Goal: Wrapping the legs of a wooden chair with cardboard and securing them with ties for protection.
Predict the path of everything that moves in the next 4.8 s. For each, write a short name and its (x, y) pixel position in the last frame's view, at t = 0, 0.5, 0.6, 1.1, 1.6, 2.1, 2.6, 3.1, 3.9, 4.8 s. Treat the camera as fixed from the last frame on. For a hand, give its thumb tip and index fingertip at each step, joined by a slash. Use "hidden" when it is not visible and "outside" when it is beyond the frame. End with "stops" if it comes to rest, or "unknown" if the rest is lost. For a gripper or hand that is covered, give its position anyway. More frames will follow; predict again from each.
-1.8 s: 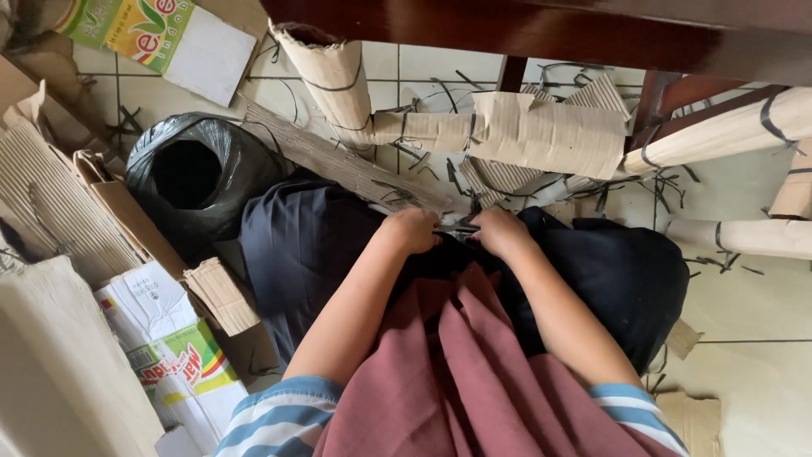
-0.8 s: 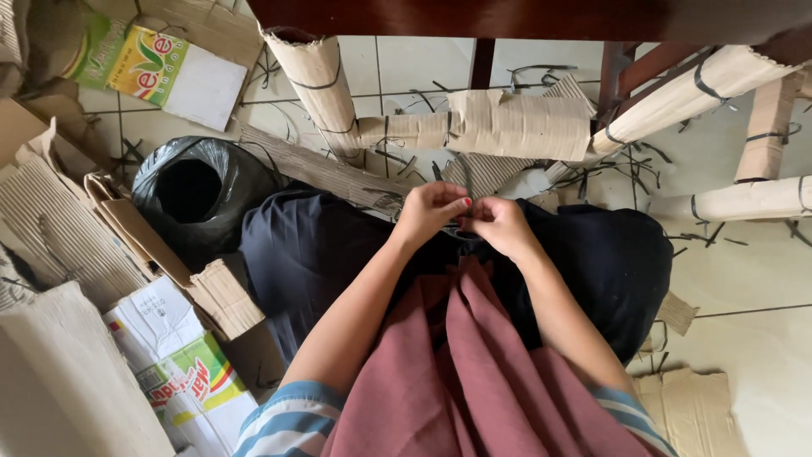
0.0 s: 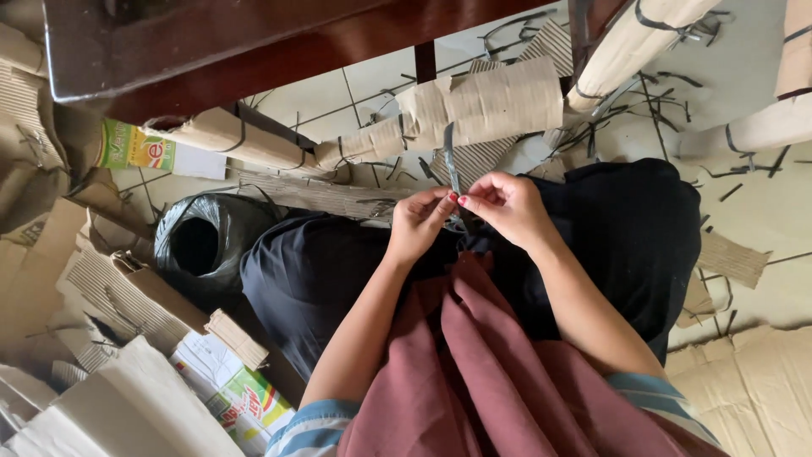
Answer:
black plastic tie string: (453, 175) (448, 177) (449, 178) (460, 194) (461, 197) (462, 194) (451, 194) (450, 197) (453, 217) (467, 227)
right hand: (465, 203)/(469, 197) (470, 198)/(470, 193) (468, 197)/(468, 192) (472, 202)/(465, 199) (461, 205)/(457, 207) (461, 204)/(458, 205) (461, 211)/(460, 206) (456, 234)/(454, 235) (460, 207)/(462, 195) (463, 209)/(470, 201)

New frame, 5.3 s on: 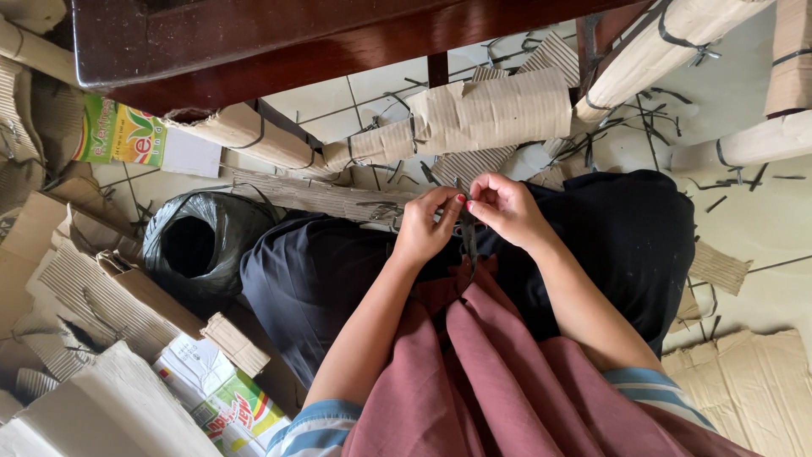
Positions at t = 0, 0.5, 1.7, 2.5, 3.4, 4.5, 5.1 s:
black plastic tie string: (467, 226) (466, 226) (451, 203) (492, 202) (467, 214) (462, 210) (458, 73)
left hand: (460, 197)/(465, 199) (460, 195)/(466, 198) (409, 171)/(423, 176) (479, 242)/(480, 235) (465, 218)/(465, 215) (454, 234)/(411, 168) (471, 247)/(467, 250)
right hand: (468, 207)/(471, 198) (466, 207)/(473, 199) (481, 194)/(482, 188) (540, 151)/(543, 148) (472, 200)/(471, 205) (485, 230)/(469, 187) (454, 99)/(454, 114)

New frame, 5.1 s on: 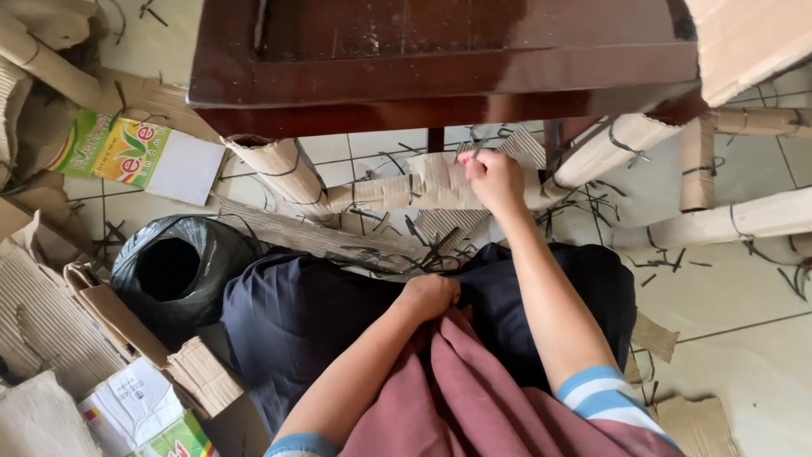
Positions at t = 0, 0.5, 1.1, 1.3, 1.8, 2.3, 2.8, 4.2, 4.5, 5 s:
black plastic tie string: (471, 142) (493, 167) (498, 166) (502, 164) (513, 196) (494, 207) (506, 213) (529, 195) (548, 196) (541, 182)
left hand: (455, 294)/(450, 297) (448, 281)/(444, 277) (441, 281)/(439, 279) (440, 282)/(439, 282) (442, 285)/(440, 285) (442, 285)/(440, 283) (502, 212)/(507, 217) (517, 210)/(511, 208) (534, 205)/(534, 203) (527, 171)/(527, 172)
right hand: (464, 162)/(462, 174) (495, 179)/(494, 165) (507, 174)/(494, 169) (523, 180)/(508, 173) (503, 183)/(498, 171) (479, 170)/(499, 185) (491, 165)/(496, 182) (545, 194)/(547, 198) (562, 188)/(561, 192) (549, 192)/(557, 172)

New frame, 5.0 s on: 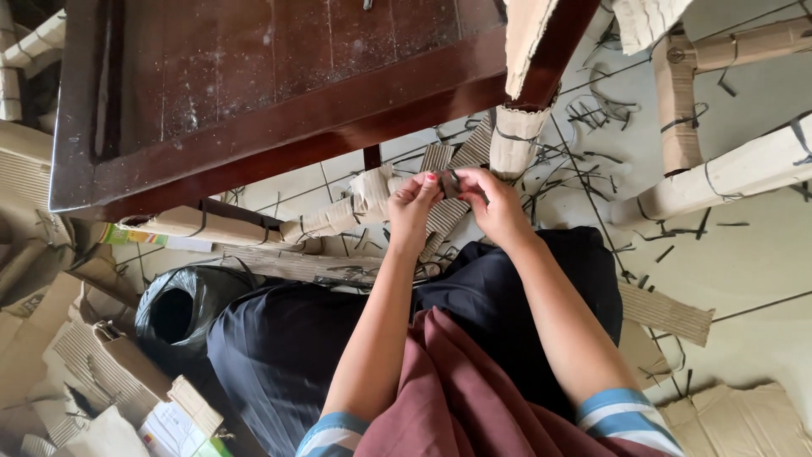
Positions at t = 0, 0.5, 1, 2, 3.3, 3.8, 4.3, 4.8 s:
black plastic tie string: (448, 183) (445, 188) (441, 195) (459, 206) (449, 196) (442, 176) (440, 167) (432, 177)
left hand: (431, 174)/(437, 174) (441, 196)/(443, 175) (442, 210)/(405, 170) (455, 219)/(460, 215) (441, 231)/(442, 242) (426, 189)/(420, 182) (423, 175)/(428, 171) (422, 180)/(423, 176)
right hand: (457, 192)/(455, 171) (446, 200)/(447, 203) (446, 189)/(443, 194) (456, 202)/(453, 208) (432, 158)/(435, 165) (439, 159)/(434, 167) (435, 168)/(428, 157) (413, 190)/(421, 197)

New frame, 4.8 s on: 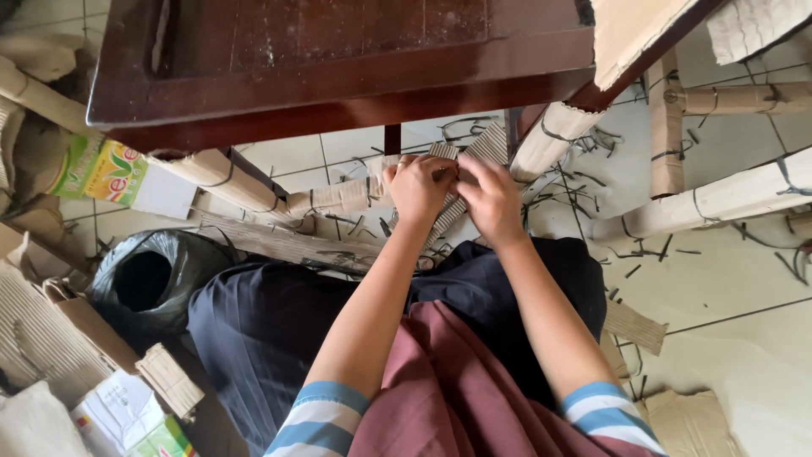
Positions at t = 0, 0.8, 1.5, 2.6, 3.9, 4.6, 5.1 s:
black-handled scissors: hidden hidden hidden hidden (406, 267) (486, 266) (482, 266)
left hand: (453, 172)/(455, 169) (453, 172)/(453, 167) (456, 174)/(456, 171) (456, 163)/(452, 161) (441, 348)/(451, 330) (426, 314)/(436, 302) (459, 186)/(462, 177)
right hand: (455, 178)/(459, 186) (459, 175)/(461, 165) (464, 183)/(462, 177) (477, 191)/(464, 196) (427, 267)/(421, 256) (486, 313)/(477, 302) (506, 294)/(463, 310)

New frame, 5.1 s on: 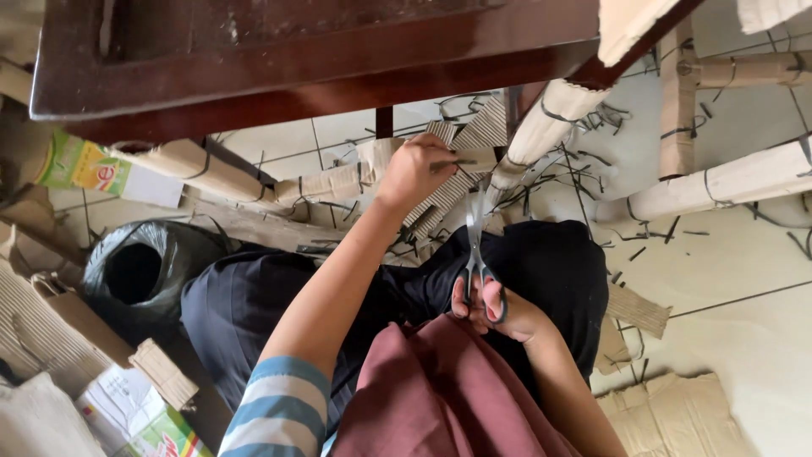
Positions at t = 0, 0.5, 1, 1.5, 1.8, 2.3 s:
black-handled scissors: (476, 251) (465, 251) (469, 224) (474, 224) (483, 220) (496, 222)
left hand: (452, 169)/(455, 160) (453, 164)/(457, 159) (455, 165)/(456, 162) (455, 165)/(459, 161) (457, 167)/(460, 157) (476, 226)/(471, 227)
right hand: (500, 280)/(457, 296) (456, 291)/(451, 289) (446, 255)/(477, 263) (459, 240)/(475, 271) (476, 233)/(468, 255) (496, 239)/(474, 255)

